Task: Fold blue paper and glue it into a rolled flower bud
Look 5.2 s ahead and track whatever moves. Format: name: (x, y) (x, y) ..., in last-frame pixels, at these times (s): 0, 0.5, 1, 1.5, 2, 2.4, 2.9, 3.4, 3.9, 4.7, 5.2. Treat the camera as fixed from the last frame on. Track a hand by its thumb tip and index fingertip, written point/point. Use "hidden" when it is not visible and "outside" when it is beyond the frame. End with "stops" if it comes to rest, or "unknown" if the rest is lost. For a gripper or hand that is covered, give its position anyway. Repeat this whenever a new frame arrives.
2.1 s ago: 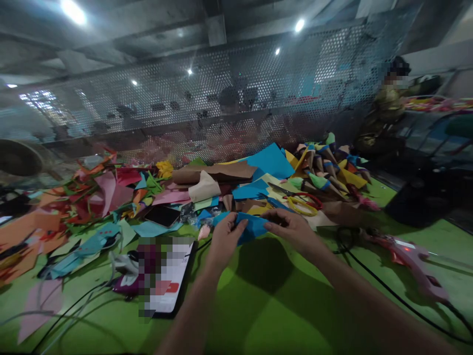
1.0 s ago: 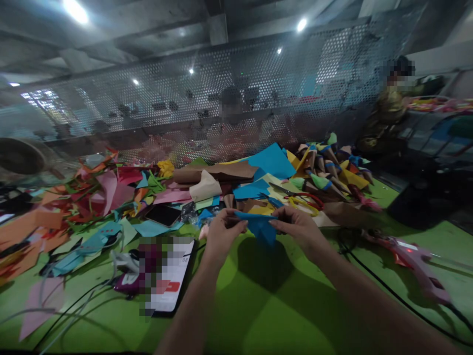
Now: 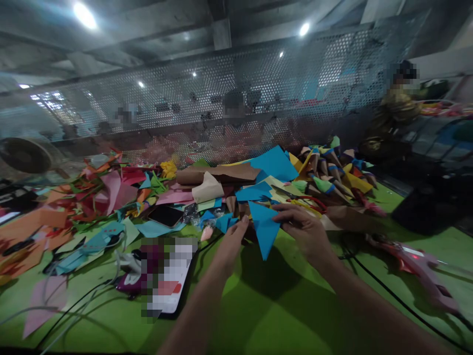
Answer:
blue paper triangle: (264, 228) (259, 230) (254, 230) (259, 227) (258, 234) (256, 234) (259, 227) (257, 224) (258, 225) (263, 225) (274, 229)
left hand: (250, 217)/(252, 226) (263, 228)/(264, 226) (255, 226)/(254, 230) (258, 225)/(257, 225) unknown
right hand: (281, 224)/(274, 221) (269, 225)/(271, 225) (272, 230)/(263, 222) (268, 226)/(270, 225) (273, 230)/(265, 222) (274, 230)/(266, 225) (272, 225)/(270, 218) (278, 215)/(273, 216) (271, 219)/(275, 229) (269, 224)/(273, 228) (270, 223)/(273, 221)

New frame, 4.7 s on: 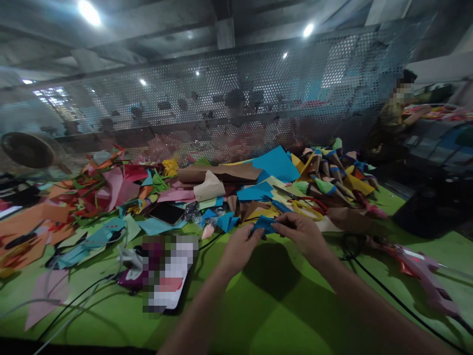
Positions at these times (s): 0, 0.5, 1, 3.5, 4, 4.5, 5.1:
blue paper triangle: (265, 225) (276, 229) (274, 227) (260, 229) (261, 226) (264, 224) (266, 220)
left hand: (262, 228)/(262, 240) (263, 229)/(264, 242) (260, 226)/(261, 239) (259, 222)/(257, 222) (264, 228)/(261, 219) (266, 230)/(262, 238) (259, 226)/(257, 238)

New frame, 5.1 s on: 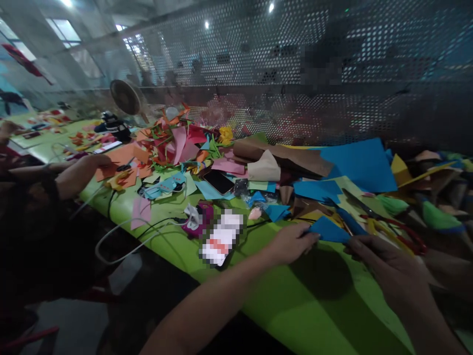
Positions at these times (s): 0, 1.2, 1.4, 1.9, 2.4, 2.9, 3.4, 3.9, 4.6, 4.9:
blue paper triangle: (330, 231) (326, 232) (326, 231) (320, 233) (321, 232) (331, 229) (326, 225) (326, 236) (325, 245) (328, 247)
left hand: (320, 236)/(312, 246) (324, 231)/(310, 243) (325, 233)/(311, 241) (323, 238)/(312, 244) (322, 237)/(309, 244) (319, 231)/(308, 240) (312, 225)/(305, 236) (314, 227)/(312, 228) (315, 234)/(317, 240) (318, 240)/(320, 242)
right hand: (346, 241)/(346, 245) (345, 243)/(344, 239) (342, 243)/(340, 230) (338, 241)/(337, 247) (339, 241)/(343, 253) (350, 237)/(352, 250) (343, 243)/(342, 228) (343, 241)/(342, 239) (338, 243)/(337, 245) (337, 243)/(338, 248)

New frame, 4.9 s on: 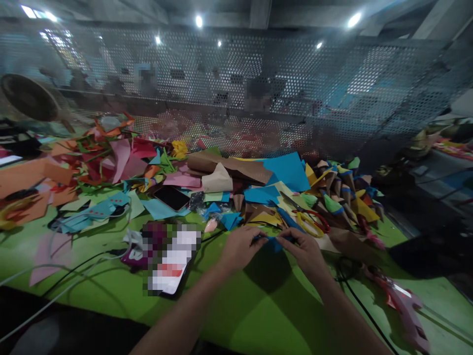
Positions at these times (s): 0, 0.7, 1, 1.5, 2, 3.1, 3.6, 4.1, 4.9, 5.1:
blue paper triangle: (272, 243) (277, 232) (278, 232) (258, 248) (259, 243) (277, 237) (270, 240) stops
small folded blue paper: (231, 220) (235, 218) (238, 209) (261, 222) (263, 232) (255, 220) (265, 228) stops
left hand: (264, 238)/(266, 240) (228, 223)/(234, 211) (235, 218)/(240, 216) (257, 226)/(249, 223) (258, 228)/(258, 232) (250, 225)/(247, 222) (258, 231)/(260, 230) (266, 233)/(270, 230) (263, 233)/(266, 230) (265, 233)/(265, 231)
right hand: (277, 237)/(279, 241) (289, 227)/(290, 228) (290, 227)/(291, 229) (272, 241)/(273, 243) (275, 240)/(276, 243) (288, 229)/(288, 227) (282, 234)/(283, 231) (280, 232)/(282, 231) (280, 231)/(281, 234) (280, 232)/(281, 236)

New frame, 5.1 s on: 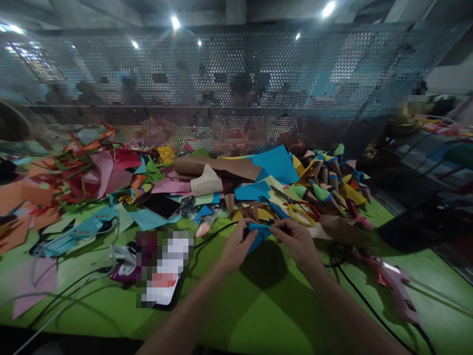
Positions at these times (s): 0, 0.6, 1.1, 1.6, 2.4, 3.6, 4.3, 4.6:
blue paper triangle: (258, 235) (260, 233) (266, 236) (268, 236) (256, 228) (250, 236) (255, 255) (256, 254)
small folded blue paper: (256, 229) (258, 231) (262, 233) (263, 232) (254, 225) (223, 207) stops
left hand: (256, 230)/(256, 228) (259, 234)/(258, 238) (258, 235)/(253, 245) (255, 229)/(249, 243) (245, 223)/(240, 234) (251, 228)/(246, 237) (253, 245)/(256, 248) (245, 251)/(259, 239)
right hand: (270, 227)/(272, 231) (269, 229)/(270, 233) (269, 230)/(271, 231) (270, 228)/(272, 230) (263, 235)/(268, 236) (260, 239)/(260, 239) (284, 227)/(285, 226) (296, 231)/(298, 235)

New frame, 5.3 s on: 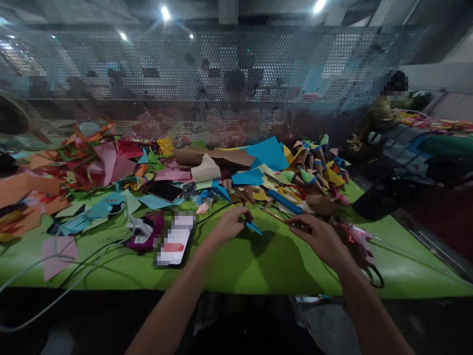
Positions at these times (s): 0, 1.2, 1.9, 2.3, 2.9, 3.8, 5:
thin wooden stick: (276, 216) (261, 234) hidden hidden hidden hidden hidden
left hand: (240, 225)/(252, 222) (242, 239)/(255, 233) (249, 237)/(253, 237) (251, 236)/(254, 238) (248, 237)/(256, 233) (251, 238)/(256, 239) (248, 251)/(256, 241)
right hand: (291, 227)/(287, 224) (267, 241)/(265, 242) (266, 232)/(265, 234) (268, 236)/(264, 236) (269, 237)/(260, 233) (267, 238)/(265, 238) (262, 238)/(262, 242)

